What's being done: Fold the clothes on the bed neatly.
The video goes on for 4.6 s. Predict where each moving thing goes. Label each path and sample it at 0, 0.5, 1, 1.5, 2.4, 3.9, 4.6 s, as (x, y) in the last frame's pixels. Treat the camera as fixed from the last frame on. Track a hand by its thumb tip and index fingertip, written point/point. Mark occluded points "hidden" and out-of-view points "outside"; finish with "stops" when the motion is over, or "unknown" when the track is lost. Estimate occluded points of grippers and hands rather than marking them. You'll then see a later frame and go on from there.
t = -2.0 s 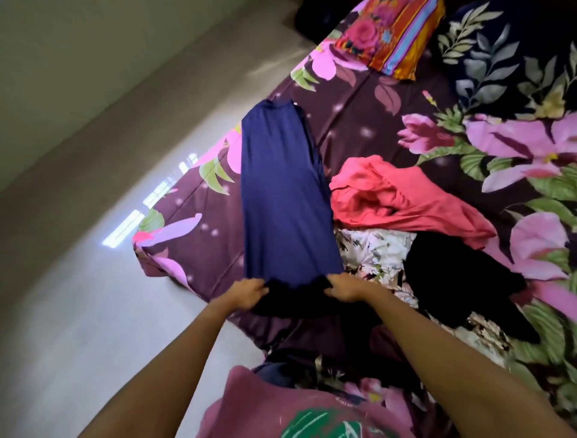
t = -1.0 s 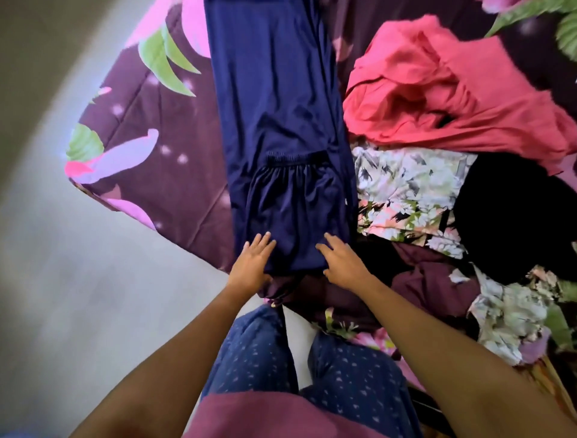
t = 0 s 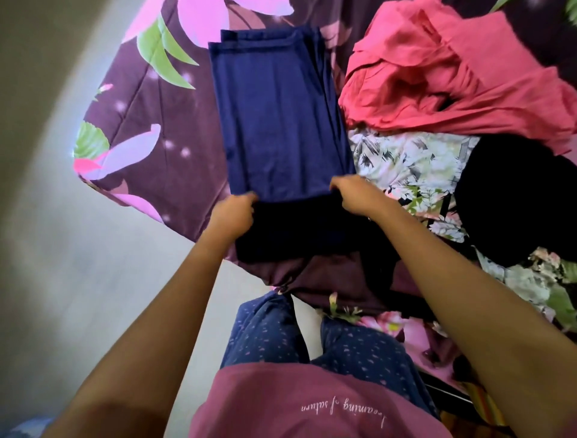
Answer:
navy blue pants: (285, 146) (285, 149) (291, 180) (288, 187) (290, 235) (300, 233) (493, 307)
left hand: (247, 209)/(254, 198) (268, 264)/(271, 219) (259, 278)/(272, 271) (265, 220)/(266, 196) (244, 266)/(257, 265) (284, 242)/(252, 207) (469, 283)/(475, 249)
right hand: (348, 196)/(334, 188) (335, 243)/(320, 210) (350, 261)/(325, 256) (333, 220)/(324, 199) (344, 251)/(327, 260) (313, 226)/(317, 210) (548, 348)/(549, 333)

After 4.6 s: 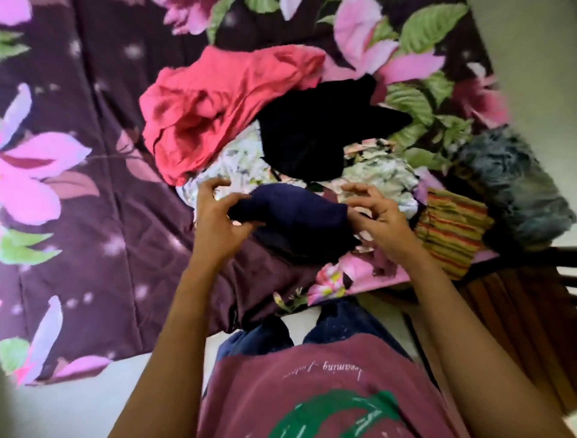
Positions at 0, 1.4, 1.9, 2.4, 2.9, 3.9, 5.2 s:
navy blue pants: (296, 219) (456, 228) (457, 211) (457, 211) (457, 211) hidden hidden
black pants: (320, 126) (320, 126) (320, 126) (320, 126) (320, 123) outside outside
left hand: (264, 220)/(251, 198) (424, 250)/(442, 214) (411, 214)/(414, 205) (303, 163)/(295, 154) (294, 160)/(284, 144) unknown
right hand: (343, 213)/(335, 204) (462, 248)/(482, 221) (465, 228)/(471, 214) (341, 162)/(337, 140) (323, 146)/(313, 135) unknown

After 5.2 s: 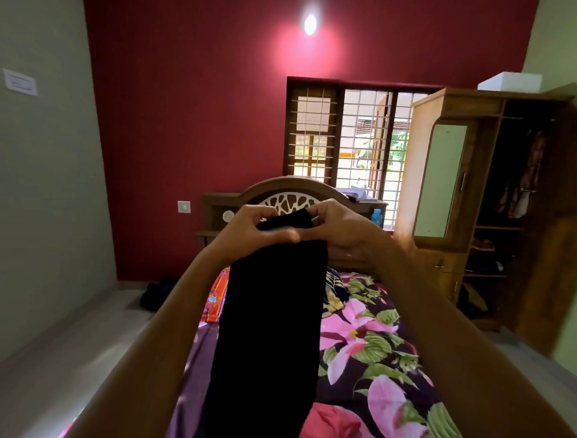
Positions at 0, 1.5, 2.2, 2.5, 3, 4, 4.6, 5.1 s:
black pants: (269, 330) (331, 327) (319, 311) (310, 308) (284, 300) (87, 353) (82, 351) outside
left hand: (297, 228)/(290, 232) (313, 311)/(319, 298) (276, 193)/(282, 200) (326, 175)/(328, 193) (265, 187)/(275, 190) (38, 247)/(49, 249) (16, 350)/(12, 359) outside
right hand: (290, 234)/(284, 226) (386, 192)/(383, 188) (403, 195)/(404, 201) (334, 177)/(313, 198) (313, 236)/(299, 226) (129, 239)/(125, 233) (109, 325)/(119, 321) outside

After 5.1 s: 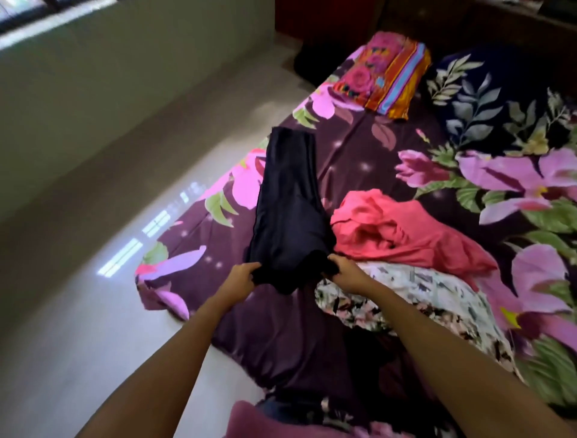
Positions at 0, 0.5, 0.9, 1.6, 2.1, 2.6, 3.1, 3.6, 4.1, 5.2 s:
black pants: (290, 217) (289, 253) (288, 244) (289, 264) (288, 270) (289, 275) (287, 283) (288, 276) (288, 280) (283, 301)
left hand: (252, 280)/(262, 271) (259, 352)/(259, 347) (262, 295)/(258, 280) (256, 325)/(269, 307) (261, 325)/(264, 322) (271, 361)/(277, 313) (262, 355)/(273, 342) (275, 303)/(277, 284) (263, 326)/(278, 300) (286, 320)/(254, 323)
right hand: (321, 275)/(325, 270) (314, 347)/(319, 339) (320, 301)/(327, 288) (321, 329)/(305, 308) (328, 324)/(315, 325) (298, 353)/(303, 319) (323, 351)/(301, 339) (312, 310)/(308, 293) (318, 321)/(305, 298) (282, 299)/(283, 273)

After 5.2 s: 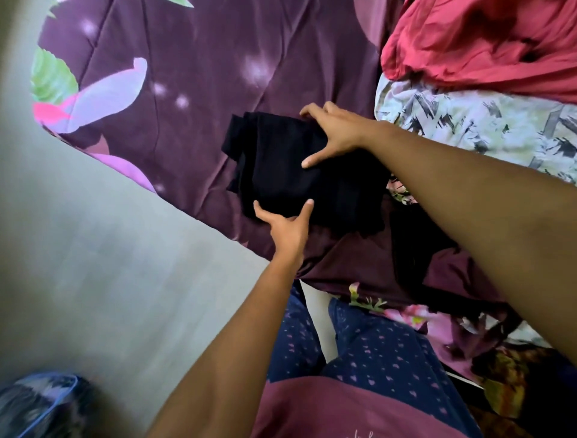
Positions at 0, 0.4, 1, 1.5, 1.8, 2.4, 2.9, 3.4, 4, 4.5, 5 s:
black pants: (305, 172) (310, 189) (439, 286) outside outside outside outside outside outside hidden hidden
white floral print garment: (491, 131) (491, 131) (491, 131) (491, 131) (491, 131) (491, 131) (491, 131) (437, 159) (464, 170) outside outside
left hand: (310, 201)/(259, 201) (305, 207)/(295, 221) (412, 242)/(413, 207) outside outside (551, 397)/outside outside outside outside unknown
right hand: (303, 167)/(304, 117) (313, 186)/(317, 152) (445, 245)/(449, 224) outside outside (572, 422)/outside outside outside outside unknown

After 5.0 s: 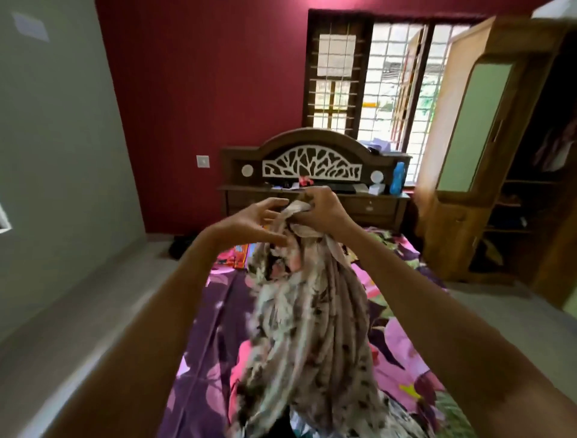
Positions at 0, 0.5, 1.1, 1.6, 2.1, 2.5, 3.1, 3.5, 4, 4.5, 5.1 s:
white floral print garment: (307, 325) (305, 300) (336, 331) (304, 307) (297, 330) (290, 356) (292, 305) (322, 305) (334, 361) (336, 338) (310, 322)
left hand: (284, 247)/(291, 215) (249, 161)/(242, 156) (313, 205)/(310, 202) (324, 252)/(321, 234) (315, 234)/(310, 250) (306, 253)/(309, 254) (264, 205)/(271, 204) (251, 193)/(260, 199) (248, 283)/(252, 285) (249, 216)/(258, 228) (337, 194)/(339, 216)
right hand: (285, 216)/(298, 211) (329, 292)/(330, 282) (334, 279)/(333, 253) (328, 232)/(336, 213) (351, 250)/(346, 242) (344, 294)/(355, 350) (370, 231)/(355, 239) (431, 197)/(418, 194) (410, 257)/(400, 256) (414, 235)/(403, 239) (341, 198)/(340, 200)

